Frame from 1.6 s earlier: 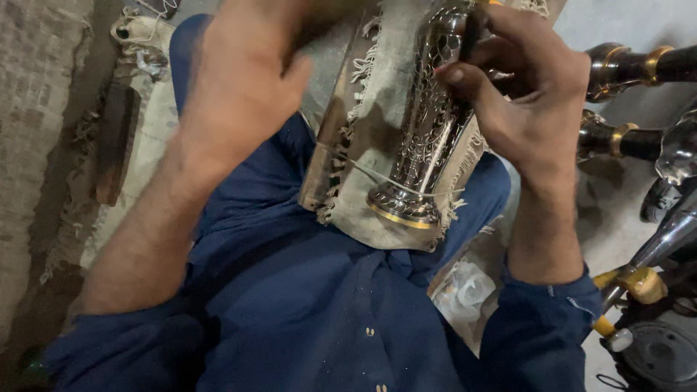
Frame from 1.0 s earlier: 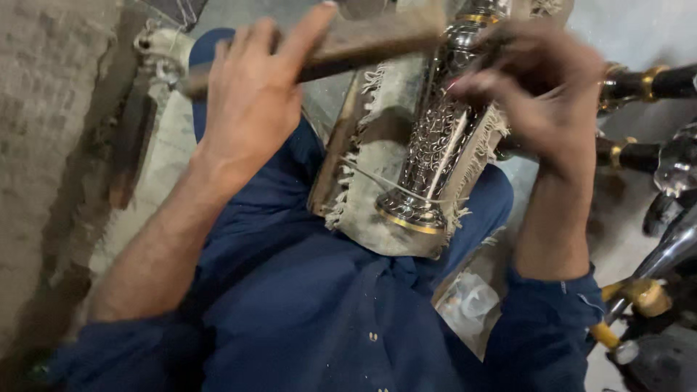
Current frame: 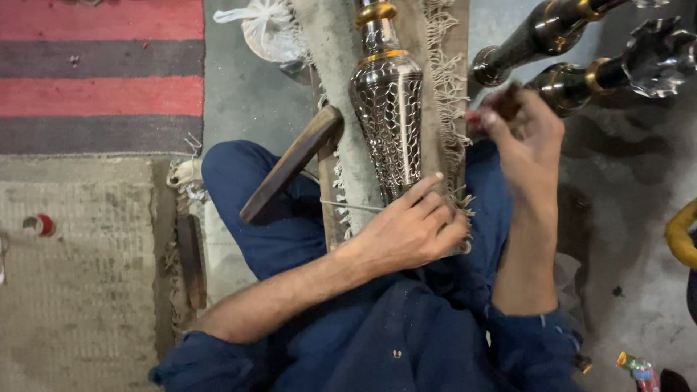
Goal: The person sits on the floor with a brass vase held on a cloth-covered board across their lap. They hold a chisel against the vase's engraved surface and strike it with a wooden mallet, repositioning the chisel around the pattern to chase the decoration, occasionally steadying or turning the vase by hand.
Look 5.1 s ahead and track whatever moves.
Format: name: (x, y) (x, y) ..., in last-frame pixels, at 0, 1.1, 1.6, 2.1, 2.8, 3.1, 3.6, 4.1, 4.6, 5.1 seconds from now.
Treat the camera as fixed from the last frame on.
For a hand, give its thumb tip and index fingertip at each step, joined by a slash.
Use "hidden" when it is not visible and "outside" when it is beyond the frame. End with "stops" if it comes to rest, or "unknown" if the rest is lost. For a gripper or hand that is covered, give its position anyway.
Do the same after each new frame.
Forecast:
wooden mallet stick: (291, 164) (284, 149) (253, 110) (244, 110) (277, 81) (257, 96) (252, 93) (264, 93) (252, 94) (268, 125)
dark metal chisel: (499, 102) (403, 108) (406, 109) (410, 102) (404, 103) (403, 105) (405, 105) (404, 107) (406, 107) (451, 102)
left hand: (446, 232)/(457, 219) (288, 184)/(278, 151) (263, 130)/(250, 72) (245, 125)/(256, 70) (249, 114)/(269, 51) (239, 110)/(257, 66) (248, 107)/(249, 61) (239, 99)/(265, 58) (237, 106)/(261, 64) (314, 162)/(297, 122)
right hand: (489, 113)/(491, 102) (400, 122)/(401, 80) (402, 122)/(407, 95) (402, 117)/(408, 88) (403, 120)/(407, 86) (399, 118)/(404, 88) (398, 120)/(405, 91) (398, 120)/(403, 89) (403, 116)/(411, 92) (437, 111)/(459, 88)

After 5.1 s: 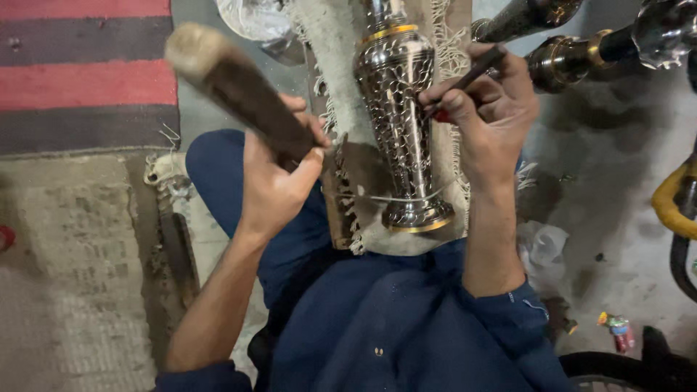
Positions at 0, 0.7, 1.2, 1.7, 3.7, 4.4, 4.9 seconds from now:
wooden mallet stick: (267, 114) (331, 21) (345, 10) (322, 33) (325, 17) (291, 71) (312, 49)
dark metal chisel: (465, 82) (445, 91) (439, 93) (446, 89) (445, 89) (457, 86) (449, 91)
left hand: (318, 153)/(298, 110) (293, 80)/outside (307, 31)/outside (282, 59)/(293, 13) outside/(271, 2) (327, 123)/(313, 67) unknown
right hand: (451, 91)/(473, 65) (428, 101)/(451, 78) (420, 104)/(443, 79) (429, 98)/(455, 73) (433, 99)/(451, 75) (441, 91)/(463, 68) (433, 95)/(461, 76)

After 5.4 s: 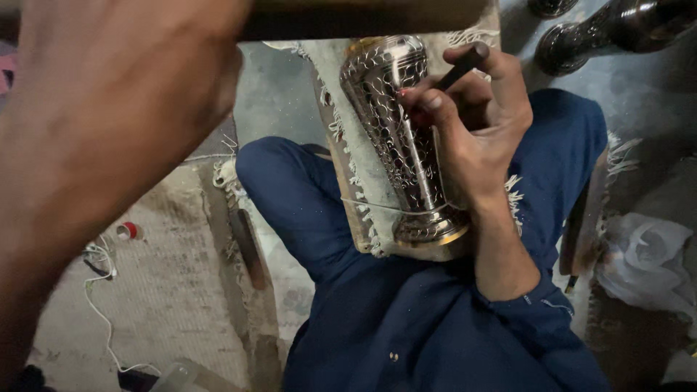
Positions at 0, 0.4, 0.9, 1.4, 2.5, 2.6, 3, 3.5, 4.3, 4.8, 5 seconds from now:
wooden mallet stick: (289, 49) (298, 17) (296, 5) outside hidden hidden (280, 106) (272, 86) (283, 13) (255, 4) (255, 7)
dark metal chisel: (450, 78) (446, 82) (445, 79) (442, 79) (447, 74) (459, 70) (468, 57) (452, 48) (434, 61) stops
right hand: (429, 86)/(455, 57) (427, 89)/(456, 59) (428, 89)/(451, 62) (427, 92)/(448, 60) (432, 90)/(455, 54) (445, 82)/(466, 51) (451, 68)/(476, 30) (431, 68)/(454, 28) (423, 78)/(436, 41) (420, 73)/(441, 29) (417, 78)/(442, 34)

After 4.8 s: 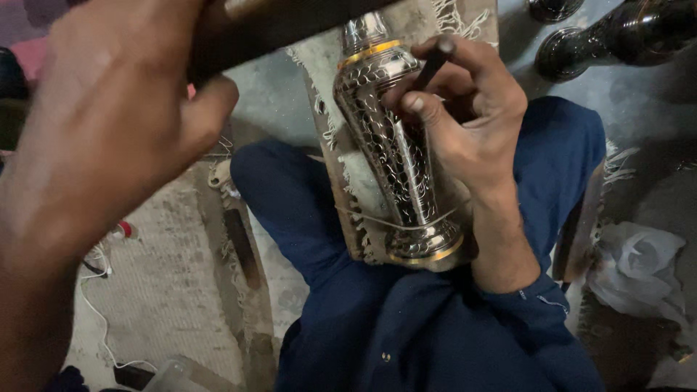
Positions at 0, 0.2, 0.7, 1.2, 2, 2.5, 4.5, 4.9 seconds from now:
wooden mallet stick: (240, 30) (240, 33) (244, 12) (266, 3) outside (235, 25) (150, 387) (150, 387)
dark metal chisel: (423, 78) (421, 80) (420, 77) (420, 77) (414, 79) (450, 67) hidden outside
left hand: (211, 76)/(200, 9) (221, 79)/(207, 1) (213, 49)/outside (221, 43)/outside (220, 32)/outside (215, 86)/(213, 1) outside (515, 353)/(545, 362)
right hand: (411, 93)/(433, 51) (409, 98)/(433, 56) (407, 93)/(423, 57) (408, 92)/(426, 51) (405, 98)/(419, 54) (440, 77)/(460, 42) unknown

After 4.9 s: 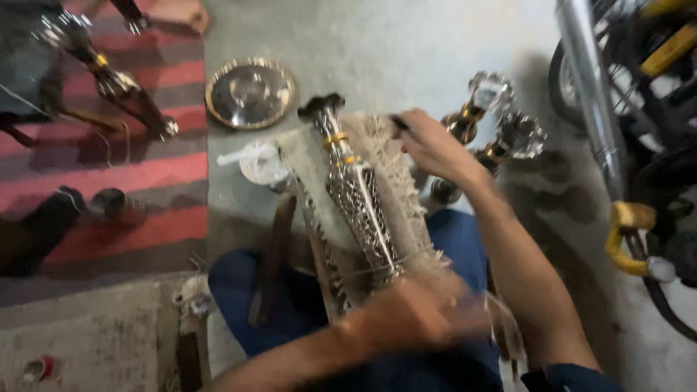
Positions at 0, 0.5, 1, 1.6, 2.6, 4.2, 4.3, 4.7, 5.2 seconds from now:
wooden mallet stick: (272, 259) (283, 242) (296, 209) (291, 227) (378, 255) hidden hidden (309, 165) (323, 156)
dark metal chisel: (403, 126) (428, 171) (386, 177) (382, 180) (405, 188) (384, 199) stops
left hand: (472, 314)/(488, 306) (305, 228)/(277, 205) (301, 202)/(282, 192) (298, 256)/(280, 231) (376, 283)/(380, 270) unknown
right hand: (388, 128)/(387, 124) (424, 177)/(424, 162) (384, 186)/(382, 168) (377, 189)/(380, 167) (395, 193)/(404, 177) (374, 204)/(384, 190) (374, 205)/(384, 190) (379, 201)/(390, 188) (377, 202)/(390, 187)

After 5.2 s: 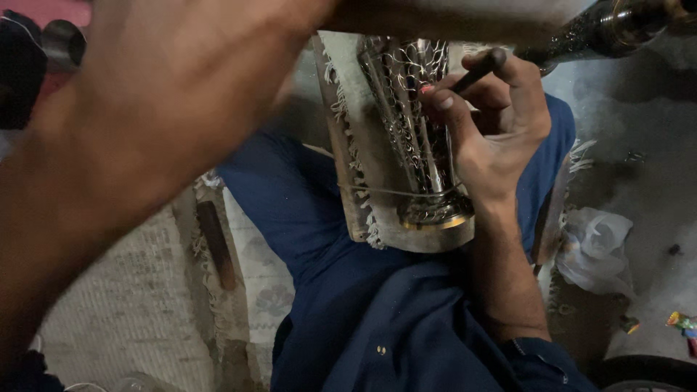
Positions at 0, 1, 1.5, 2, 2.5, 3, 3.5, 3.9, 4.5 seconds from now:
wooden mallet stick: (354, 15) (363, 8) (326, 45) (299, 74) (278, 95) (285, 72) (308, 71) (290, 82) (273, 79)
dark metal chisel: (466, 81) (464, 78) (464, 78) (489, 71) (456, 94) (438, 98) (422, 105) (420, 107) (447, 96)
left hand: (309, 41)/outside (302, 38)/(306, 10) unknown
right hand: (445, 88)/(477, 65) (449, 87)/(471, 63) (448, 88)/(469, 64) (466, 81)/(492, 53) (437, 100)/(459, 73) (428, 109)/(448, 76) (413, 113)/(422, 81) (419, 117)/(420, 85) (430, 105)/(456, 78)

